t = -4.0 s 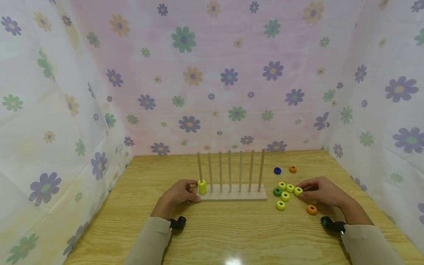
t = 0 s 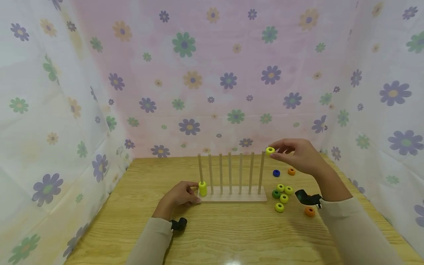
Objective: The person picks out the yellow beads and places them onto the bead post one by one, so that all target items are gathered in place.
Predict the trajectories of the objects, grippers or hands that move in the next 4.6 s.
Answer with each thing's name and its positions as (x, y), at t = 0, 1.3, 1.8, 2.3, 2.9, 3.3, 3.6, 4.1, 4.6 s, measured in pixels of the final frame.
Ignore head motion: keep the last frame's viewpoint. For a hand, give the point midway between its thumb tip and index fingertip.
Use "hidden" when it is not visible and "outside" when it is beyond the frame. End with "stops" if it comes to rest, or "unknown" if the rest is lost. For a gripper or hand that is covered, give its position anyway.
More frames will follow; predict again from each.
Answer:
yellow bead: (270, 151) (252, 148) (243, 149) (234, 150) (226, 151) (220, 151) (217, 152) (209, 154) (206, 154)
right hand: (275, 152) (256, 149) (246, 150) (237, 152) (228, 153) (223, 153) (220, 154) (213, 155) (209, 156)

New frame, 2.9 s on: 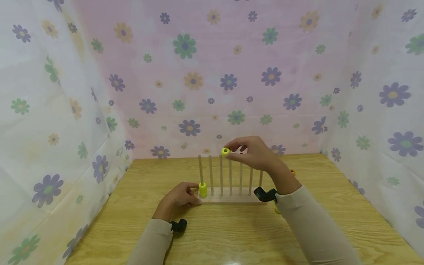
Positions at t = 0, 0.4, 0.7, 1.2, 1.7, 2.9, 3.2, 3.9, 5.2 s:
yellow bead: (226, 152) (220, 152) (217, 153) (210, 155) (206, 155) (200, 153) stops
right hand: (229, 154) (223, 154) (220, 155) (213, 156) (209, 157) (203, 155) stops

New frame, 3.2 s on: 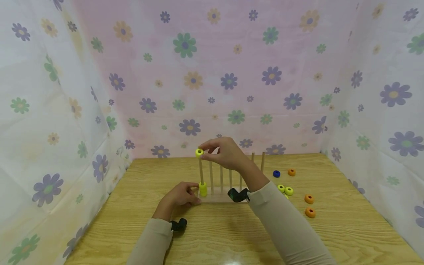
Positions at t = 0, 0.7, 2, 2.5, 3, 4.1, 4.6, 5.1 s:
yellow bead: (199, 152) (199, 153) (199, 155) (199, 155) (199, 156) (203, 181) stops

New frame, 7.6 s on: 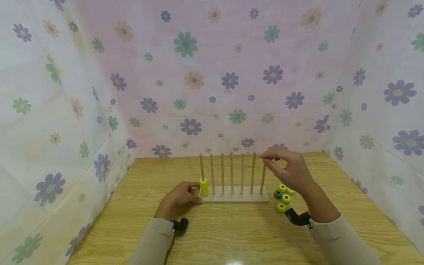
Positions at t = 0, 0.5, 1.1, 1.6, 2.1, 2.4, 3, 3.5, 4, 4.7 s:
right hand: (267, 160) (275, 165) (288, 171) (290, 177) (292, 183) (295, 185) (295, 190) stops

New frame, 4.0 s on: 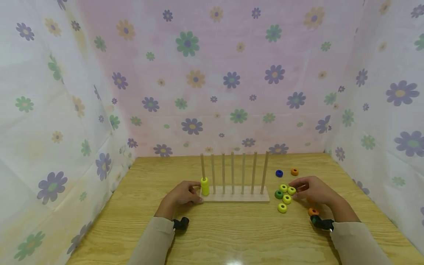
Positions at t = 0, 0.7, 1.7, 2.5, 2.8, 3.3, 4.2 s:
yellow bead: (291, 191) (292, 191) (291, 187) (291, 181) (290, 179) (287, 174) (281, 165)
right hand: (295, 192) (295, 192) (295, 188) (295, 181) (293, 179) (290, 175) (284, 165)

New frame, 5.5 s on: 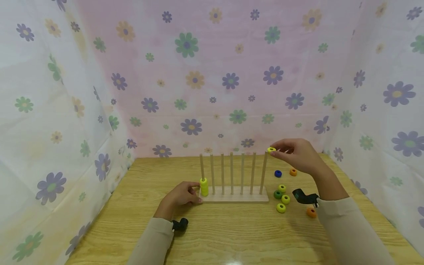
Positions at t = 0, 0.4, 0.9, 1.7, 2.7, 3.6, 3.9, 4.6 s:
yellow bead: (271, 150) (269, 147) (265, 146) (254, 146) (240, 149) (228, 150) (224, 150) (214, 151)
right hand: (275, 151) (273, 149) (268, 147) (257, 148) (242, 151) (230, 152) (226, 152) (216, 153)

